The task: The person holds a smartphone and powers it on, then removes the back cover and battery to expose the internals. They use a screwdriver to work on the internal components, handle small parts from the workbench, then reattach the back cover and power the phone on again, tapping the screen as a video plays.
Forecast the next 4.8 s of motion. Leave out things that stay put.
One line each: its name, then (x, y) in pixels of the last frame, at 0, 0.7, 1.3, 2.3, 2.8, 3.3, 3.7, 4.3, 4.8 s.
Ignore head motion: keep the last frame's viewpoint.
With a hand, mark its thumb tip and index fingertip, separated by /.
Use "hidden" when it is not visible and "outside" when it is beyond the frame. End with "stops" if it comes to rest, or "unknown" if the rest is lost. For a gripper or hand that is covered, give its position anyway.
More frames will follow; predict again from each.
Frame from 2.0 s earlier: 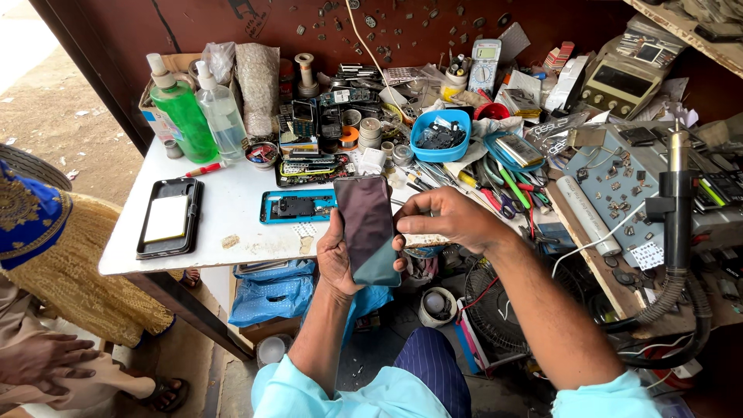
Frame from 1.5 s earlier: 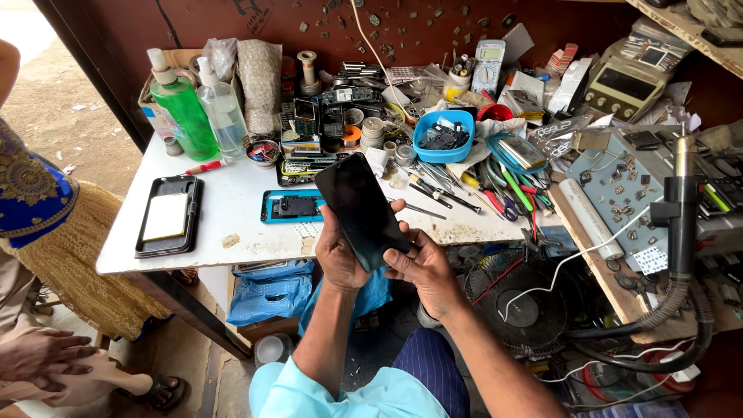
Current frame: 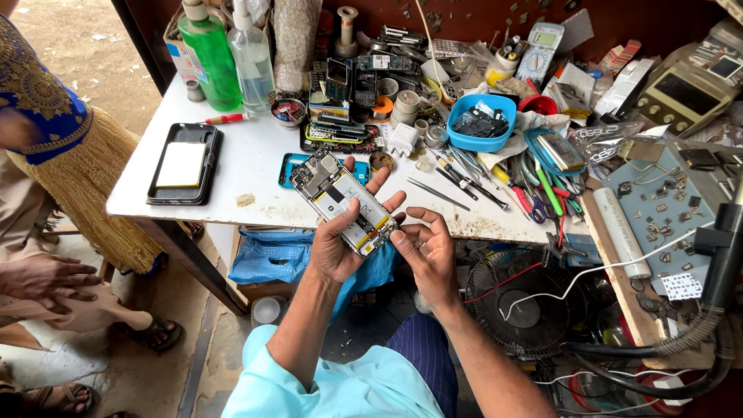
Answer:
smartphone with exposed internals: (342, 202) (378, 210) (384, 185) (399, 173) stops
metal tweezers: (438, 194) (438, 194) (431, 192) (470, 201) (463, 209) (465, 210) (462, 212) (460, 216) (458, 219)
left hand: (356, 204)/(351, 158) (391, 216)/(395, 202) (400, 230)/(383, 183) (405, 214)/(380, 159) (416, 218)/(383, 155) (417, 222)/(382, 155) (415, 222)/(380, 156) stops
right hand: (397, 236)/(406, 212) (424, 249)/(435, 229) (434, 200)/(439, 182) (454, 208)/(452, 201) (440, 214)/(440, 209) (437, 215)/(439, 210) stops

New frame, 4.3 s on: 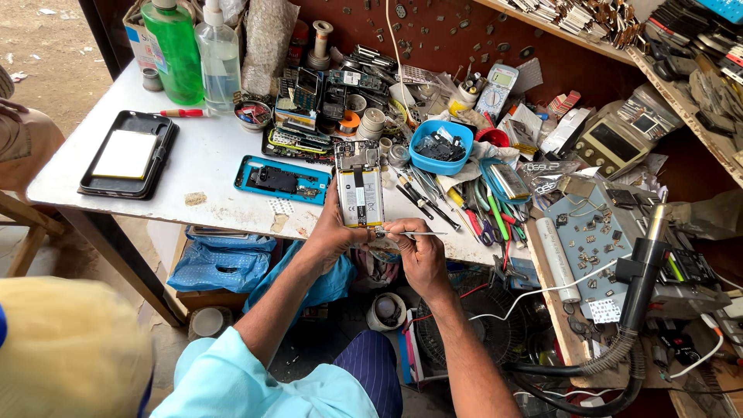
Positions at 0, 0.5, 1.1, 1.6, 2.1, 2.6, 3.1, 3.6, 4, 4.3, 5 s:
metal tweezers: (416, 233) (413, 236) (414, 237) (412, 238) (406, 232) (406, 229) (405, 231) (405, 231) (418, 217) (401, 215) (392, 208)
right hand: (392, 232)/(395, 228) (391, 234)/(393, 229) (390, 236)/(393, 229) (390, 236)/(393, 231) (394, 233)/(397, 227) (393, 233)/(394, 228) (393, 232)/(396, 228) (393, 234)/(395, 228) (423, 220)/(419, 212) (418, 231)/(420, 205) (385, 234)/(395, 198)

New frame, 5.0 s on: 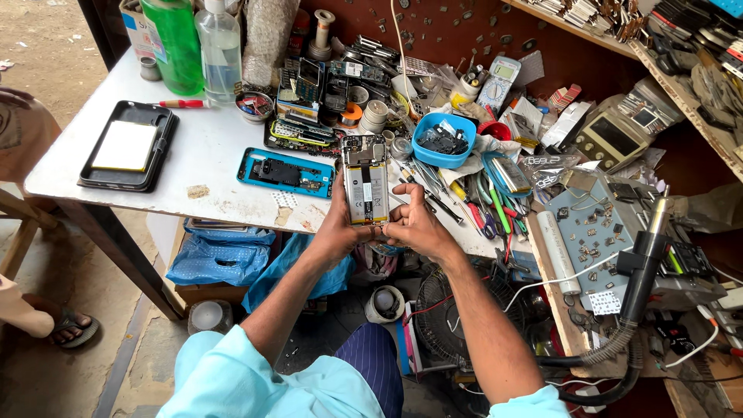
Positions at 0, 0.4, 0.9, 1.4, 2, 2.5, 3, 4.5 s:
smartphone with exposed internals: (366, 183) (369, 185) (368, 185) (364, 184) (347, 185) (193, 151) (206, 141) (248, 153)
black plastic motherboard cover: (281, 172) (281, 172) (281, 172) (281, 172) (281, 172) (281, 172) (279, 170) (276, 204)
small black speaker module: (311, 180) (311, 180) (311, 180) (311, 180) (311, 180) hidden hidden (323, 161)
left hand: (378, 230)/(345, 164) (381, 231)/(346, 163) (381, 231)/(345, 162) (378, 230)/(344, 168) (366, 229)/(329, 168) (239, 195)/(174, 141) (226, 162)/(179, 130) (253, 175)/(230, 141)
right hand: (387, 227)/(397, 192) (388, 226)/(399, 191) (387, 225)/(399, 193) (394, 224)/(404, 193) (390, 211)/(389, 191) (304, 186)/(303, 153) (292, 188)/(294, 148) (325, 163)/(323, 158)

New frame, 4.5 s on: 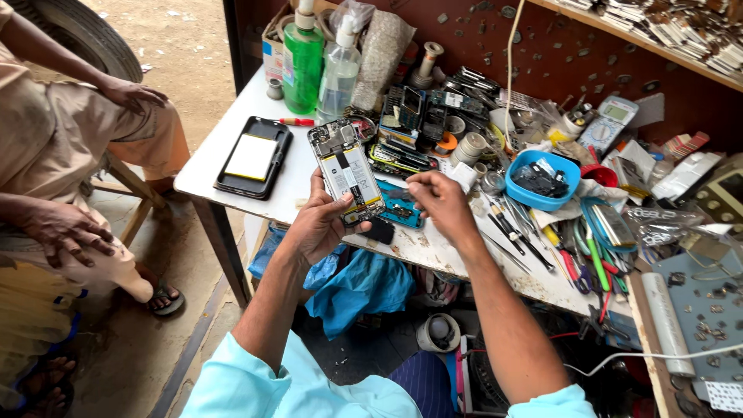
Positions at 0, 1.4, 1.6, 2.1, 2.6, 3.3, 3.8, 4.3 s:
smartphone with exposed internals: (346, 172) (406, 195) (410, 197) (414, 199) (415, 206) (421, 206) stops
small black speaker module: (411, 186) (414, 237) (423, 240) (435, 242) (434, 249) stops
left hand: (349, 193)/(331, 159) (401, 215)/(396, 178) (415, 238)/(398, 180) (420, 243)/(397, 183) (422, 249)/(398, 190) (431, 253)/(405, 192) stops
right hand: (412, 187)/(409, 182) (429, 247)/(422, 229) (432, 251)/(424, 232) (459, 238)/(448, 230) (449, 248)/(446, 239) stops

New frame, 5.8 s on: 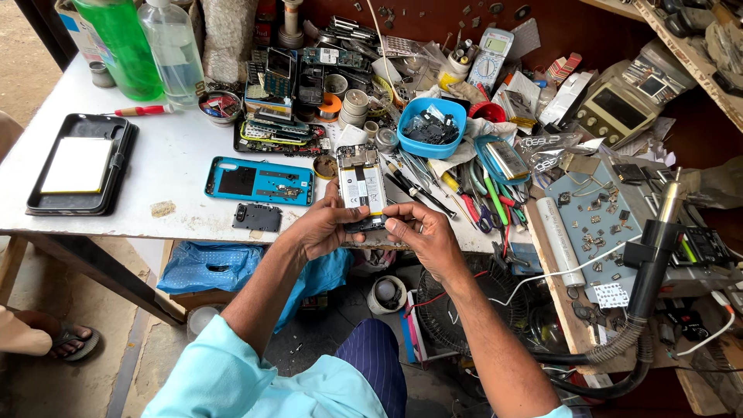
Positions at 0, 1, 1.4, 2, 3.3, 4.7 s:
smartphone with exposed internals: (361, 187) (364, 183) (365, 184) (355, 178) (346, 174) (348, 172)
black precision screwdriver: (434, 201) (434, 201) (434, 201) (434, 201) (469, 183) (389, 208)
small black speaker module: (365, 224) (374, 223) (374, 223) (375, 217) (369, 210) (367, 211)
left hand: (364, 212)/(352, 174) (367, 227)/(350, 170) (366, 227)/(351, 168) (368, 218)/(340, 170) stops
right hand: (390, 225)/(384, 212) (397, 213)/(393, 206) (389, 220)/(400, 202) (436, 175)/(442, 163) (479, 186)/(477, 179) (375, 206)/(403, 188)

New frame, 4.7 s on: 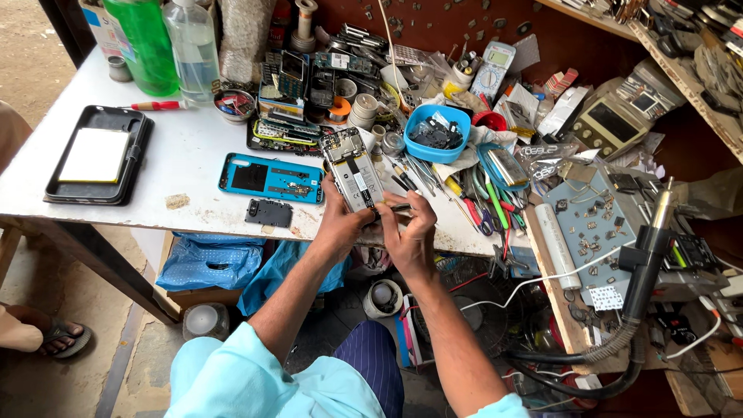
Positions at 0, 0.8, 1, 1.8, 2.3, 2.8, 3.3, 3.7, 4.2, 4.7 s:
smartphone with exposed internals: (354, 174) (354, 175) (351, 174) (357, 177) (364, 179) (368, 178) (368, 178) (375, 180) (379, 187) (363, 235)
black precision screwdriver: (397, 208) (398, 208) (393, 204) (449, 190) (446, 209) stops
small black speaker module: (371, 212) (373, 213) (370, 212) (377, 213) (382, 220) (383, 222) (384, 219) (388, 222) (388, 230) (362, 282)
left hand: (372, 213)/(341, 171) (372, 213)/(341, 173) (372, 212)/(339, 171) (371, 214)/(343, 169) (372, 222)/(352, 170) (375, 223)/(352, 168) (376, 216)/(351, 165) (377, 229)/(357, 167) (375, 213)/(362, 172) (365, 231)/(353, 203)
right hand: (381, 207)/(410, 190) (381, 207)/(408, 192) (384, 210)/(410, 185) (432, 198)/(470, 173) (435, 216)/(442, 202) (397, 222)/(396, 218) (393, 215)/(393, 214) (404, 215)/(400, 213) (406, 223)/(402, 220) (384, 279)/(384, 277)

